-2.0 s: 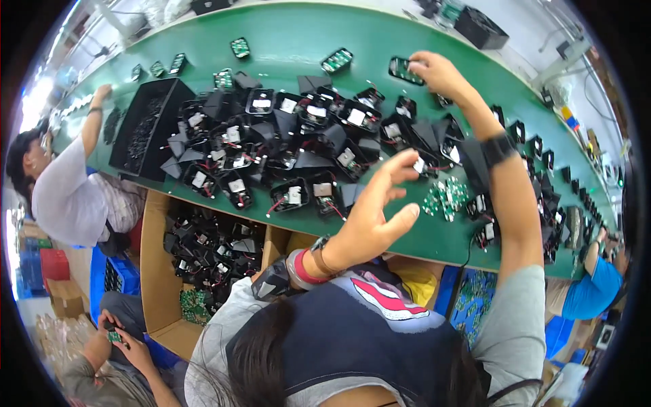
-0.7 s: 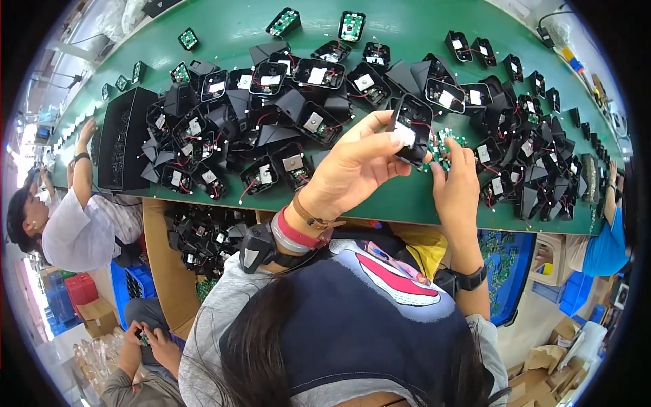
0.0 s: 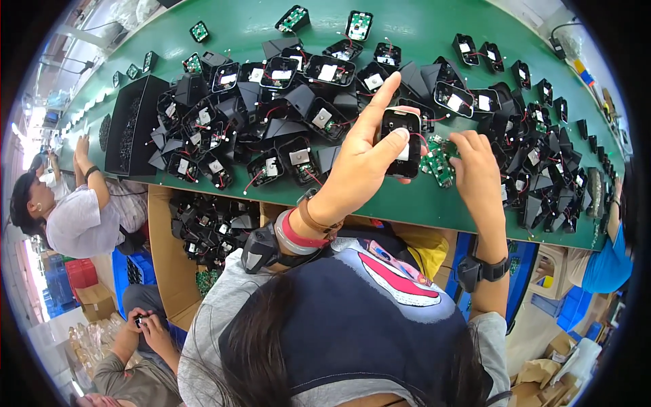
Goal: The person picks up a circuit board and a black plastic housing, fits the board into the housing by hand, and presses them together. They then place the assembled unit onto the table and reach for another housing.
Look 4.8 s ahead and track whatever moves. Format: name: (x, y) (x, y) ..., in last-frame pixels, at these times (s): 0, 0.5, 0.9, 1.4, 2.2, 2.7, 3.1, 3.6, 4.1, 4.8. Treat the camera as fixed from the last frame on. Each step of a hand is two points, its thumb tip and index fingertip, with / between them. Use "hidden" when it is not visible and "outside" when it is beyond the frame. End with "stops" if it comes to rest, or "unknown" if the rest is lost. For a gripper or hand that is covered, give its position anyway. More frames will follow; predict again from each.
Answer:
black plastic housing: (400, 141) (417, 153) (416, 152) (418, 152) (421, 163) (423, 159) (421, 157) (440, 164) (422, 166) (416, 162)
green circuit board: (448, 151) (452, 154) (441, 153) (429, 158) (433, 164) (435, 160) (440, 156) (440, 160) stops
left hand: (403, 130)/(393, 80) (426, 134)/(440, 126) (425, 140)/(434, 141) (434, 176)/(438, 122) (429, 193)/(441, 125) (433, 180)/(432, 124) (432, 178)/(439, 120) (436, 175)/(452, 129) (428, 184)/(443, 133) (428, 183)/(437, 129)
right hand: (458, 163)/(452, 139) (442, 174)/(464, 136) (431, 172)/(449, 132) (434, 164)/(437, 150) (442, 191)/(439, 177) (450, 174)/(451, 164) (455, 174)/(457, 164) (453, 187)/(456, 174) (452, 183)/(454, 176) (443, 181)/(448, 179)

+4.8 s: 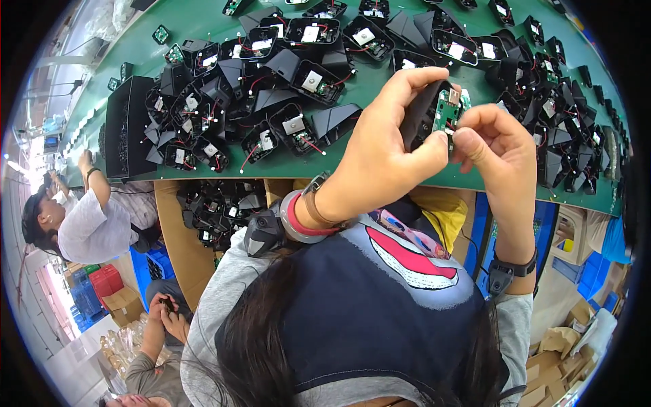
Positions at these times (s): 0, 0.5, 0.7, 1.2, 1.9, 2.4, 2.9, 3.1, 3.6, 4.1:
black plastic housing: (422, 117) (418, 116) (424, 121) (426, 125) (428, 110) (430, 121) (429, 130) (427, 123) (429, 121) (428, 127)
green circuit board: (447, 112) (444, 114) (452, 117) (452, 108) (445, 108) (442, 121) (431, 130) (429, 122) stops
left hand: (437, 138)/(440, 77) (439, 139)/(443, 69) (443, 134)/(450, 75) (437, 133)/(455, 87) (446, 145)/(445, 72) (438, 143)/(452, 84) (426, 136)/(448, 97) (426, 128)/(449, 93) (427, 125)/(449, 81) (430, 148)/(445, 95)
right hand: (454, 135)/(459, 132) (461, 137)/(460, 121) (468, 124)/(460, 116) (446, 120)/(448, 120) (449, 107)/(452, 107) (448, 115)/(455, 111) (432, 125)/(431, 107) (432, 115)/(427, 97) (436, 120)/(428, 99) (428, 141)/(420, 111)

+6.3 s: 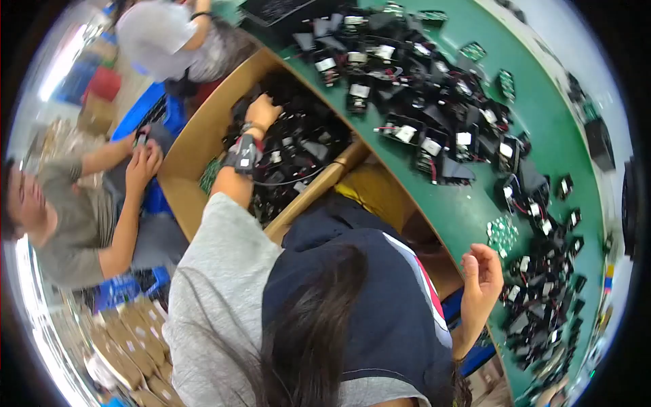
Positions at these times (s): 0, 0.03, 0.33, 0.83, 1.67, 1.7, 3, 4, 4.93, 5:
black plastic housing: (565, 187) (565, 187) (565, 187) (560, 180) (572, 174) (565, 183) (520, 229) (522, 202) (520, 188) (522, 188)
green circuit board: hidden hidden hidden hidden (512, 239) (509, 237) (541, 251) (537, 186) (516, 158) (519, 160)
left hand: (277, 108)/(266, 104) (279, 109)/(267, 104) (297, 5)/outside (560, 173)/(570, 177) (572, 153)/(569, 156) (566, 165)/(569, 155) (531, 241)/(536, 237) (534, 171)/(532, 190) (519, 149)/(524, 167) (521, 148)/(526, 167)
right hand: (471, 258)/(474, 249) (471, 260)/(474, 251) (469, 300)/(472, 293) (458, 321)/(465, 316) (507, 250)/(514, 248) (504, 244)/(512, 242) (533, 252)/(546, 249) (554, 188)/(545, 190) (525, 157)/(529, 158) (530, 160)/(534, 160)

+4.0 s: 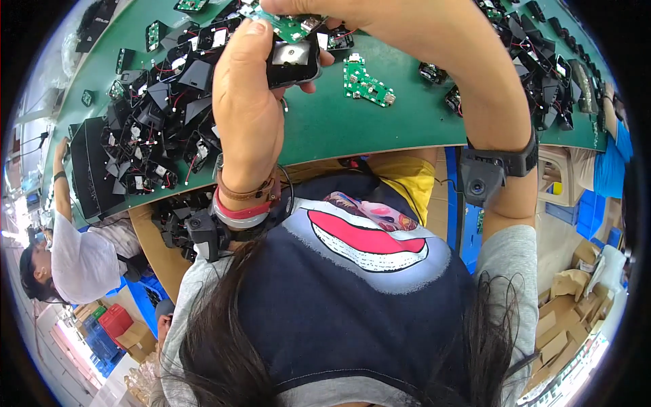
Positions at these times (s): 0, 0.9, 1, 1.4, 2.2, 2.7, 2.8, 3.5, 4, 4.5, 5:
black plastic housing: (292, 61) (282, 48) (283, 45) (273, 40) (253, 13) (263, 14) (265, 14) (284, 8) (306, 13) (274, 37) (297, 37)
green circuit board: (285, 20) (266, 26) (266, 25) (260, 20) hidden hidden hidden hidden outside hidden hidden
left hand: (256, 23)/(302, 24) (240, 28)/(279, 19) (239, 25)/(279, 17) (235, 22)/(276, 13) outside outside outside outside outside outside outside
right hand: outside/(292, 10) (273, 10)/(282, 1) (275, 6)/outside (242, 9)/(254, 9) outside outside outside outside outside outside outside

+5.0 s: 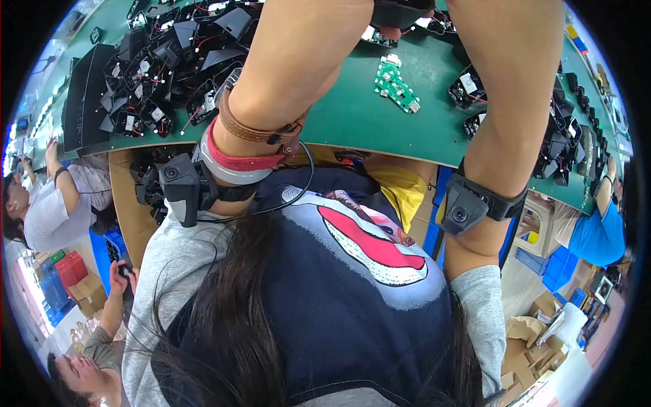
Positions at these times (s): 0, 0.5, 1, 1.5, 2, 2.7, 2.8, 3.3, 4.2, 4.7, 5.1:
black plastic housing: (400, 11) (387, 16) (351, 22) (358, 24) (392, 33) outside (390, 4) (364, 2) (396, 26) (405, 34) (414, 13)
green circuit board: hidden hidden outside outside outside outside outside outside (400, 14) (425, 12) (437, 4)
left hand: outside outside outside outside (427, 67)/(445, 43) (439, 114)/(444, 43) (436, 111)/(440, 34) (435, 113)/(428, 69) (420, 103)/(416, 75) (423, 97)/(443, 79) (442, 110)/(424, 65)
right hand: outside outside outside outside (449, 72)/(448, 55) (458, 89)/(466, 81) (456, 87)/(465, 80) (461, 91)/(501, 60) (458, 74)/(454, 29) (454, 69)/(445, 46) (455, 55)/(454, 52)

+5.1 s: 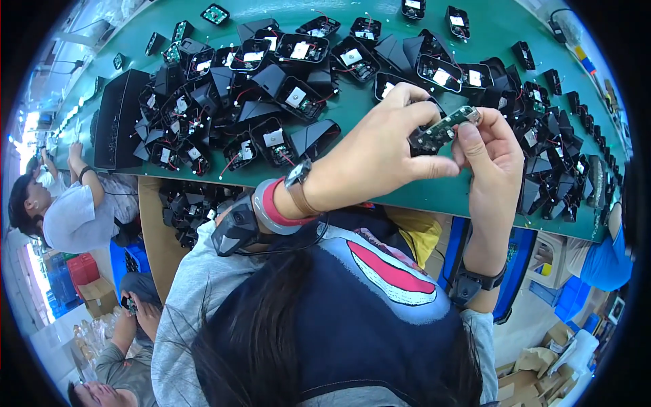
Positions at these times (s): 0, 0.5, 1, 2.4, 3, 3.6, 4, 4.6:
black plastic housing: (427, 130) (425, 136) (437, 132) hidden outside stops
green circuit board: (446, 129) (426, 132) (441, 131) hidden outside stops
black plastic housing: (413, 7) (413, 7) (413, 7) outside (390, 110) (421, 118) (419, 120) (419, 114)
green circuit board: hidden hidden hidden hidden (496, 164) (455, 130) (489, 145) (452, 134)
left hand: (451, 174)/(437, 129) (422, 149)/(442, 83) (425, 147)/(452, 88) outside (407, 123)/(399, 73) (431, 145)/(451, 110) (438, 136)/(444, 128) (427, 144)/(442, 127)
right hand: (465, 124)/(464, 118) (435, 122)/(447, 97) (425, 148)/(425, 104) (449, 170)/(449, 161) (494, 167)/(507, 139) (444, 151)/(486, 113) (478, 166)/(508, 134) (440, 154)/(474, 132)

